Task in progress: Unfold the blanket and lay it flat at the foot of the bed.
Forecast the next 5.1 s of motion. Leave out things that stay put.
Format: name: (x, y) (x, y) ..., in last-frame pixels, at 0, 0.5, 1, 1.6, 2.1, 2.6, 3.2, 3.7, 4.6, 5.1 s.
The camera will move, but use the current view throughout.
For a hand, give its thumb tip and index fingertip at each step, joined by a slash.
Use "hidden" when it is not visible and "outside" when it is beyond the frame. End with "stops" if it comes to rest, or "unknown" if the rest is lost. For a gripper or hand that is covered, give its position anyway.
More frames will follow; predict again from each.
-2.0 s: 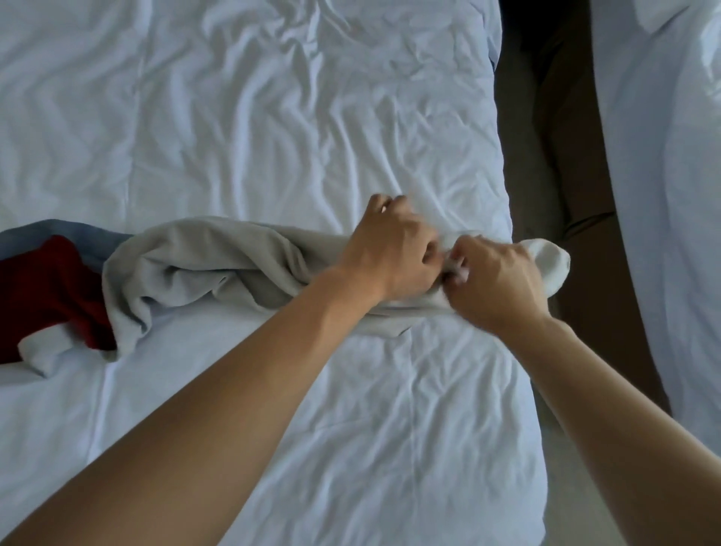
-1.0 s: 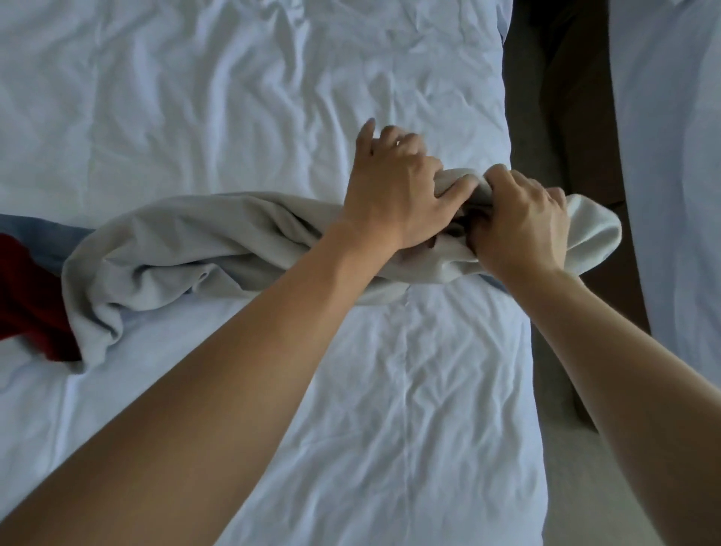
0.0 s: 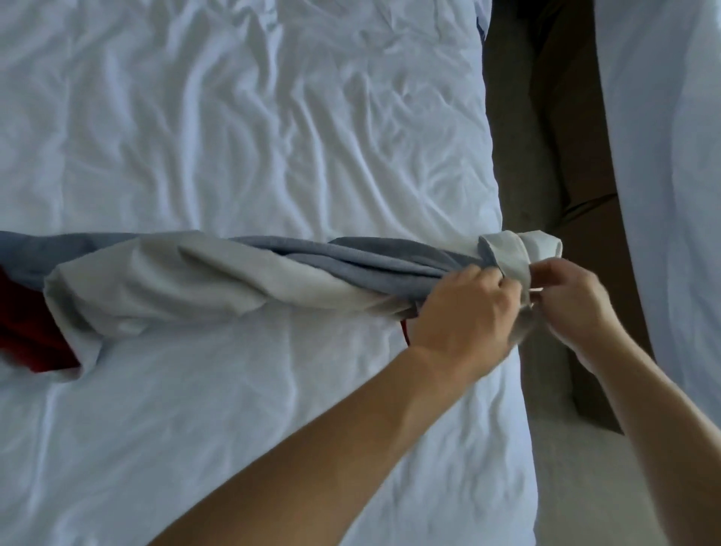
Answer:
blue-gray blanket with red and cream stripes: (220, 276) (235, 305) (282, 312) (301, 299) (310, 267) (350, 236) (270, 307) (130, 348) (5, 324) (20, 327)
left hand: (517, 308)/(504, 300) (519, 321)/(494, 305) (486, 292)/(480, 267) (521, 242)/(519, 233) (496, 193)/(496, 194) (512, 227)/(511, 224) (270, 215)/(268, 210) (128, 261)/(140, 267) (24, 251)/(38, 252) (59, 259)/(52, 255)
right hand: (541, 291)/(521, 278) (527, 295)/(527, 293) (551, 328)/(568, 310) (583, 315)/(591, 296) (535, 273)/(524, 264) (539, 288)/(528, 271) (333, 213)/(322, 205) (146, 240)/(154, 247) (58, 230)/(72, 251) (70, 243)/(79, 240)

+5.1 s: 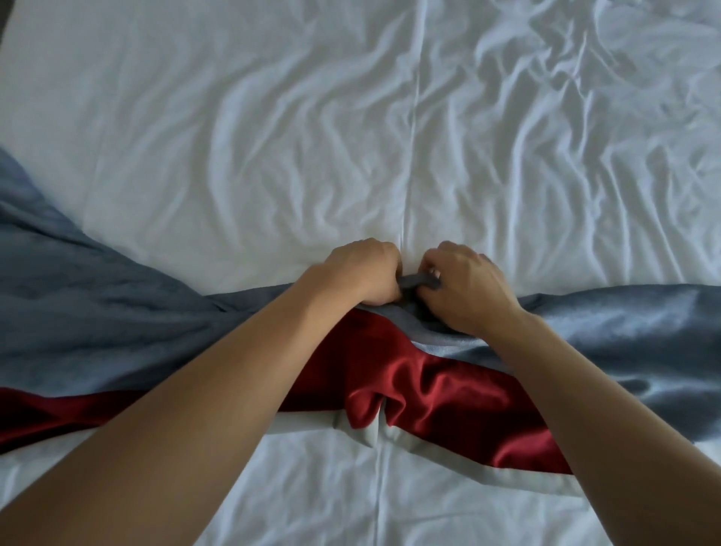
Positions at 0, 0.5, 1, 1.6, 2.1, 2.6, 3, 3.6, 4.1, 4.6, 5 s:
blue-gray blanket with red and cream stripes: (366, 349) (355, 315) (314, 300) (242, 288) (228, 283) (345, 293) (420, 316) (506, 330) (563, 334) (611, 344) (608, 338)
left hand: (404, 292)/(393, 286) (347, 246)/(338, 243) (265, 201)/(257, 202) (138, 169)/(118, 166) (129, 152)/(117, 125) (382, 211)/(377, 206) (439, 221)/(438, 224) (534, 223)/(522, 219) (604, 231)/(591, 222) (706, 258)/(692, 242) (719, 231)/(698, 230)
right hand: (423, 281)/(424, 278) (429, 227)/(436, 225) (330, 214)/(337, 196) (264, 161)/(274, 165) (221, 167)/(239, 159) (431, 268)/(451, 257) (517, 285)/(539, 280) (611, 259)/(632, 257) (681, 258)/(704, 259) outside outside

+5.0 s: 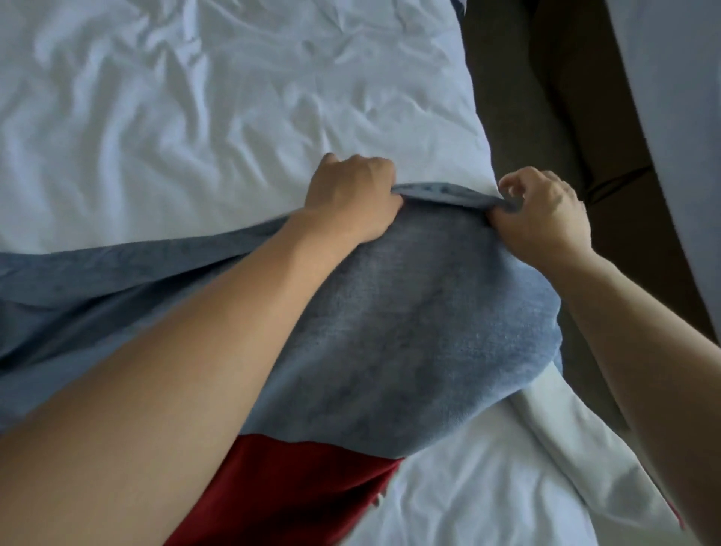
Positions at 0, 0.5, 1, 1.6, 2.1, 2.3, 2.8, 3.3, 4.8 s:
blue-gray blanket with red and cream stripes: (321, 349) (327, 351) (285, 352) (290, 380) (286, 392) (277, 404) (246, 410) (181, 417) outside
left hand: (401, 183)/(384, 188) (392, 182)/(391, 157) (535, 415)/(542, 399) (533, 432)/(562, 405) (507, 436)/(526, 420) (525, 467)/(527, 462) (444, 497)/(462, 497) outside outside
right hand: (499, 209)/(500, 191) (545, 220)/(554, 193) (549, 409)/(549, 380) (603, 492)/(601, 485) (598, 510)/(597, 505) (545, 487)/(549, 477) (544, 539)/(533, 509) outside outside

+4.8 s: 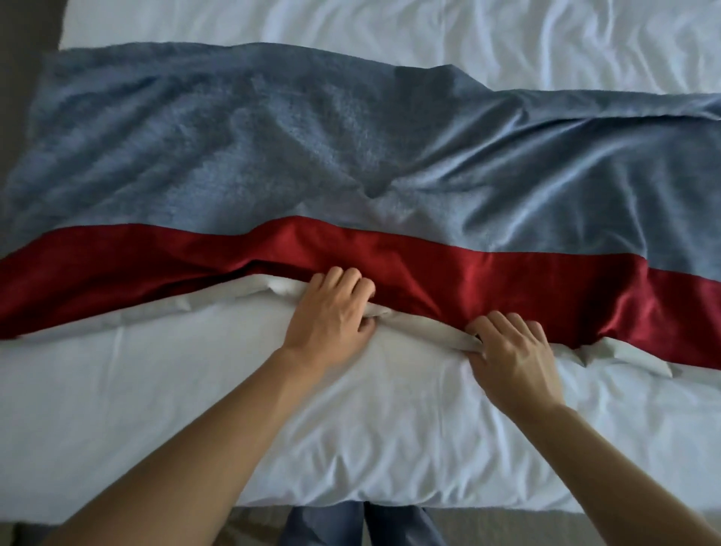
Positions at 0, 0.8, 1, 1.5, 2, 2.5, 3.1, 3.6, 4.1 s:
blue-gray blanket with red and cream stripes: (377, 197) (350, 209) (311, 211) (217, 214) (115, 241) (56, 234) (33, 218) (54, 229) (73, 253)
left hand: (367, 314)/(363, 299) (356, 364)/(340, 344) (234, 342)/(222, 305) (110, 348)/(122, 338) (45, 363)/(55, 345) outside outside outside (11, 339)/(10, 332)
right hand: (483, 350)/(479, 339) (365, 367)/(366, 344) (284, 341)/(282, 321) (216, 354)/(203, 337) (49, 349)/(88, 329) outside outside outside/(0, 323) (32, 270)/(35, 269)

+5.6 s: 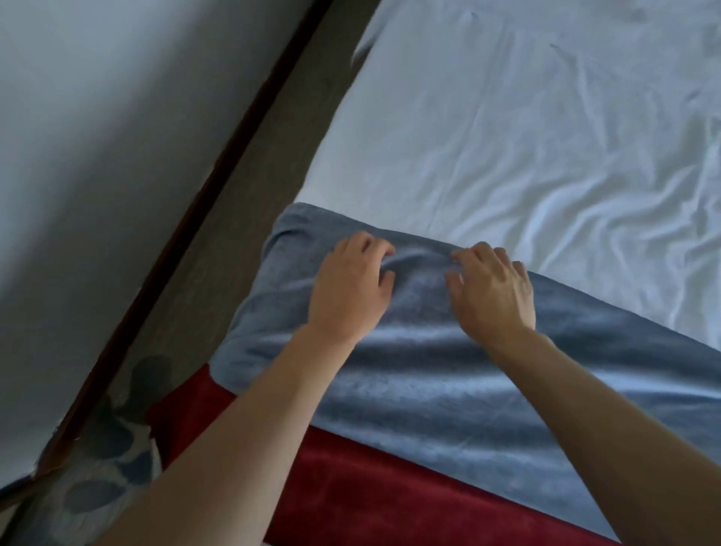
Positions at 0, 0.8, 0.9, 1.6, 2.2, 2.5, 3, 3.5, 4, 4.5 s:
blue-gray blanket with red and cream stripes: (462, 405) (509, 390) (522, 391) (578, 436) (569, 453) (633, 500) (679, 537) (700, 540) outside outside
left hand: (389, 269)/(389, 252) (472, 245)/(478, 243) (499, 263)/(505, 254) (574, 329)/(592, 307) outside/(549, 545) outside outside outside outside outside
right hand: (461, 272)/(459, 263) (529, 258)/(523, 263) (559, 278)/(551, 277) (646, 368)/(650, 345) outside outside outside outside outside outside

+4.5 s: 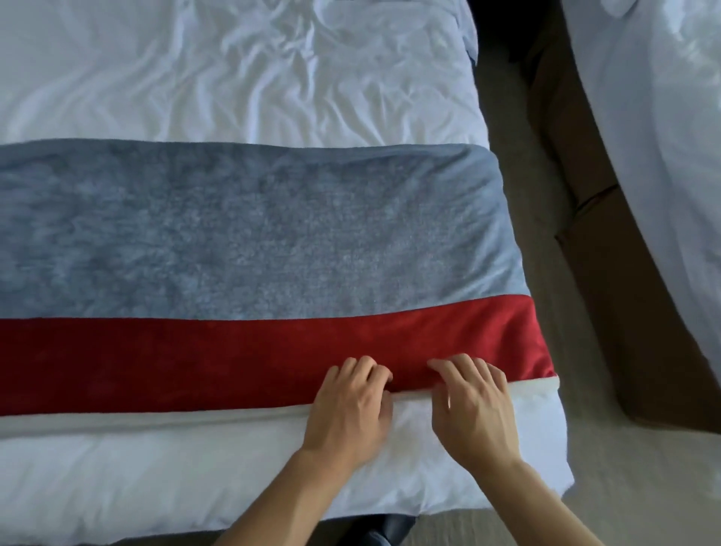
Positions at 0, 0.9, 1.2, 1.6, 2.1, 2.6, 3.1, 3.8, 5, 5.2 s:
blue-gray blanket with red and cream stripes: (254, 270) (274, 279) (266, 277) (203, 269) (96, 273) (54, 271) outside outside (32, 268) (26, 270)
left hand: (384, 394)/(388, 386) (283, 174)/(273, 142) (273, 194)/(270, 163) (188, 197)/(183, 169) (48, 189)/(44, 162) outside outside outside outside outside
right hand: (445, 389)/(435, 368) (323, 173)/(349, 144) (298, 194)/(310, 163) (217, 190)/(231, 155) (53, 188)/(60, 159) (15, 188)/(31, 158) outside outside outside/(10, 161) outside/(4, 153)

